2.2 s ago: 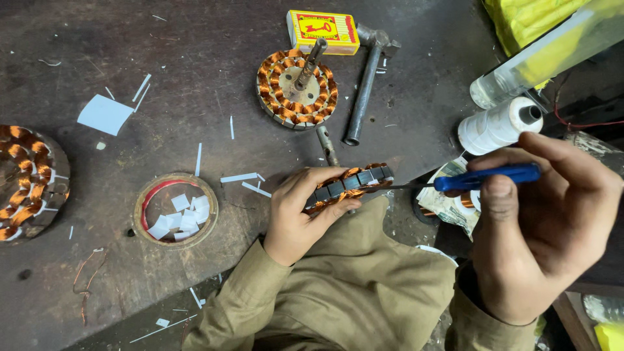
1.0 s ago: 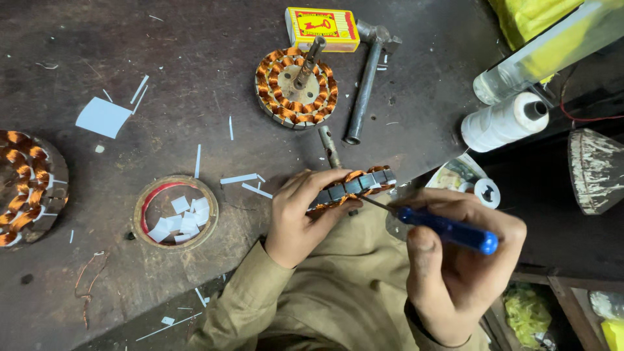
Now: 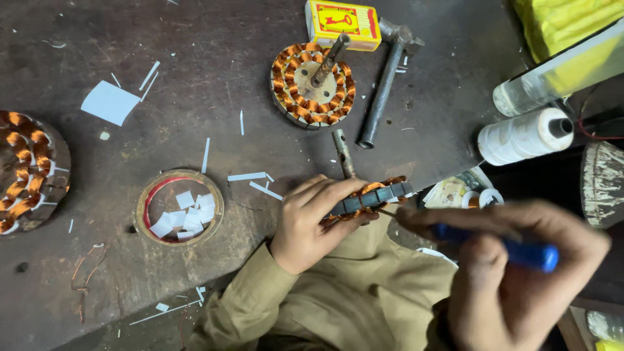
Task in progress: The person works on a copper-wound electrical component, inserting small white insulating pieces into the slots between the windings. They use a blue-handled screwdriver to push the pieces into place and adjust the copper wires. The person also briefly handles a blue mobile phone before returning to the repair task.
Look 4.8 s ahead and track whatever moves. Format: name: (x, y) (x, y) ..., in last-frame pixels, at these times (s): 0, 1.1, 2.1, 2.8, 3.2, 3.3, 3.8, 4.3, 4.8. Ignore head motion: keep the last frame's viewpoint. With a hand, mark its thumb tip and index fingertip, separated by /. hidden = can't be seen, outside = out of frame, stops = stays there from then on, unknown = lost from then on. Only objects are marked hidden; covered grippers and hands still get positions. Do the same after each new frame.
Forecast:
copper-wound stator with shaft: (366, 200) (365, 192) (361, 189) (355, 188) (347, 170) (336, 170) (333, 176) (320, 200) (339, 201)
blue-handled screwdriver: (458, 235) (460, 256) (468, 272) outside (489, 160) (450, 152) (391, 127) stops
left hand: (364, 216)/(359, 181) (373, 226)/(363, 185) (380, 225)/(364, 188) (388, 217)/(375, 188) (359, 188)/(340, 159) (349, 186)/(327, 155) (187, 220)/(197, 205) (187, 215)/(185, 205) (166, 208)/(180, 198)
right hand: (479, 245)/(501, 220) (477, 264)/(521, 254) (498, 291)/(514, 283) outside (471, 160)/(494, 132) (436, 144)/(457, 121) (421, 148)/(428, 138) (319, 236)/(349, 195) (337, 228)/(366, 186)

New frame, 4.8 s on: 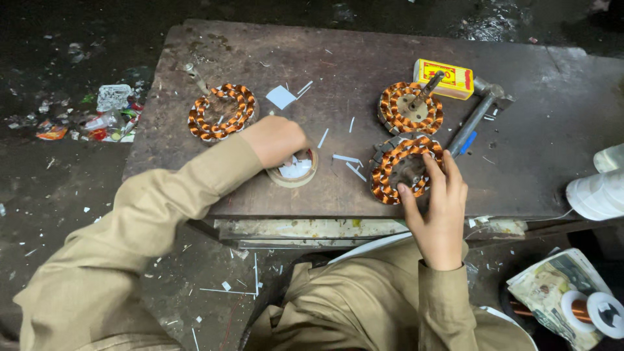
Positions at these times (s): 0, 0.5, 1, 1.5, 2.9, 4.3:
copper-wound stator with shaft: (407, 171) (408, 172) (413, 161) (413, 161) (442, 179) (437, 160)
small white insulating piece: hidden (378, 172) (393, 178) (415, 171) (437, 197) (437, 185)
left hand: (293, 156)/(302, 154) (373, 170)/(378, 162) (385, 178)/(395, 175) (378, 167)/(366, 147) (424, 194)/(439, 172) (433, 184)/(447, 164)
right hand: (400, 188)/(428, 155) (407, 191)/(419, 164) (411, 208)/(394, 179) (432, 186)/(423, 170) (451, 213)/(450, 198) (444, 213)/(443, 188)

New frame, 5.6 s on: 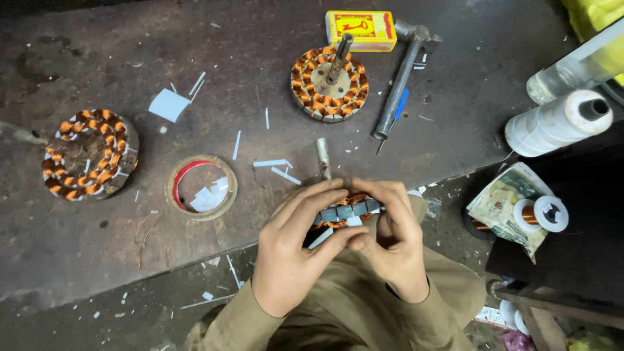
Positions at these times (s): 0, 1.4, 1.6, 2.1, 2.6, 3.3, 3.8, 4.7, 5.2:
copper-wound stator with shaft: (345, 211) (348, 192) (349, 190) (349, 188) (330, 190) (335, 185) stops
small white insulating piece: hidden hidden hidden hidden hidden hidden (219, 181) (291, 202) (336, 188)
left hand: (354, 228)/(340, 192) (351, 210)/(330, 190) (352, 206)/(339, 192) (346, 202)/(345, 197) (321, 203)/(312, 180) (196, 193)/(200, 176) (217, 193)/(207, 177) (271, 205)/(272, 187) (320, 196)/(287, 164)
right hand: (353, 246)/(361, 182) (363, 209)/(389, 187) (366, 209)/(382, 200) (360, 204)/(369, 196) (330, 181)/(336, 166) (332, 194)/(343, 169) (337, 195)/(343, 170) (309, 223)/(314, 199) (348, 197)/(348, 187)

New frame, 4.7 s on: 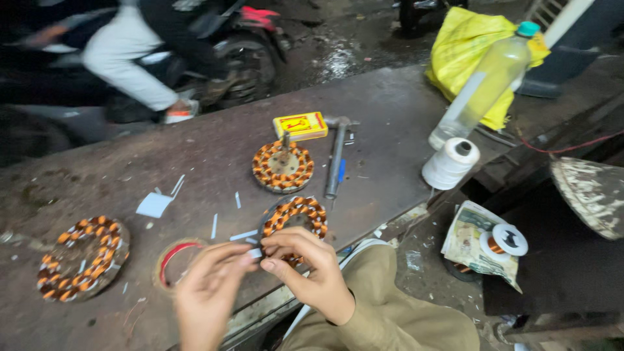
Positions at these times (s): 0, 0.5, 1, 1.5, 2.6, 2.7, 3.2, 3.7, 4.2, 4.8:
copper-wound stator with shaft: (293, 229) (293, 229) (301, 231) (307, 239) (308, 241) (307, 240) (306, 236) stops
small white insulating piece: (255, 253) (287, 234) (307, 228) (315, 243) (319, 235) (318, 235) (316, 230) stops
left hand: (242, 261)/(240, 247) (276, 242)/(246, 223) (300, 243)/(291, 235) (305, 253)/(301, 243) (313, 244)/(304, 226) (313, 242)/(304, 225) (312, 237)/(303, 220) (311, 238)/(302, 222) (310, 237)/(302, 220) (315, 243)/(306, 217)
right hand: (271, 265)/(271, 245) (298, 239)/(296, 231) (324, 236)/(315, 226) (341, 248)/(325, 241) (344, 249)/(330, 238) (343, 249)/(328, 237) (336, 250)/(319, 230) (337, 240)/(324, 232) (340, 247)/(321, 230) (328, 238)/(317, 228)

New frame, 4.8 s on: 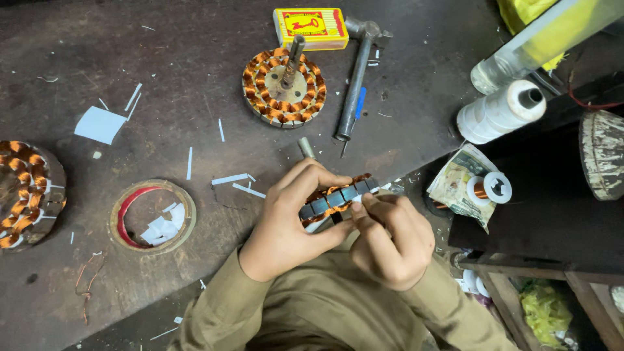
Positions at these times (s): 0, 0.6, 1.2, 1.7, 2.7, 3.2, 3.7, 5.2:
copper-wound stator with shaft: (337, 199) (351, 195) (349, 189) (342, 188) (349, 218) (339, 220) (341, 215) (346, 201)
small white insulating piece: (357, 199) (369, 195) (375, 193) (370, 194) (350, 230) hidden hidden hidden
left hand: (348, 219)/(343, 183) (364, 206)/(354, 178) (356, 202)/(352, 175) (357, 200)/(351, 176) (358, 235)/(341, 200) (369, 239)/(345, 208) (368, 234)/(343, 204) (355, 226)/(335, 181)
right hand: (364, 212)/(358, 201) (373, 226)/(375, 208) (384, 229)/(385, 215) (375, 227)/(377, 214) (346, 258)/(355, 196) (356, 256)/(357, 202) (357, 252)/(356, 199) (357, 208)/(355, 182)

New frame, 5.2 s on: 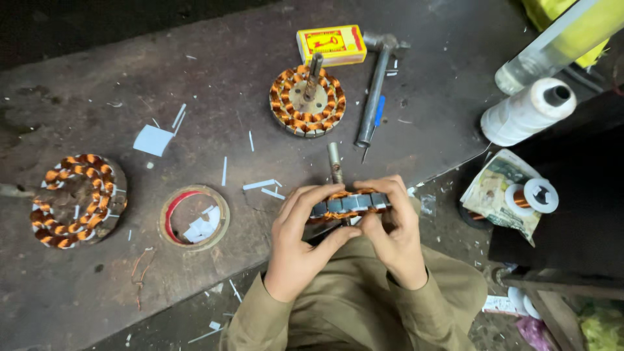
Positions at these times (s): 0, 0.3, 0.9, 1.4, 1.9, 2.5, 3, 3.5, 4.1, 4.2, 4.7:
copper-wound stator with shaft: (349, 206) (343, 207) (332, 219) (327, 218) (328, 217) (334, 219) (332, 218) (332, 216) (337, 215) (336, 215) (335, 220)
blue-handled screwdriver: (376, 121) (376, 121) (376, 121) (376, 126) (392, 134) (449, 183) (425, 201) (406, 203) (402, 231) (401, 218) (417, 237)
left hand: (357, 230)/(335, 187) (350, 230)/(330, 189) (340, 229)/(324, 204) (338, 229)/(320, 203) (343, 227)/(322, 197) (351, 225)/(332, 199) (354, 227)/(330, 195) (348, 225)/(329, 193) (341, 222)/(334, 195) (344, 221)/(335, 196) (349, 227)/(339, 201)
right hand: (360, 213)/(359, 189) (365, 207)/(359, 186) (372, 141)/(387, 138) (379, 120)/(390, 112) (386, 134)/(394, 113) (461, 184)/(476, 157) (434, 194)/(450, 188) (407, 186)/(434, 182) (402, 215)/(436, 210) (400, 206)/(433, 199) (413, 222)/(447, 217)

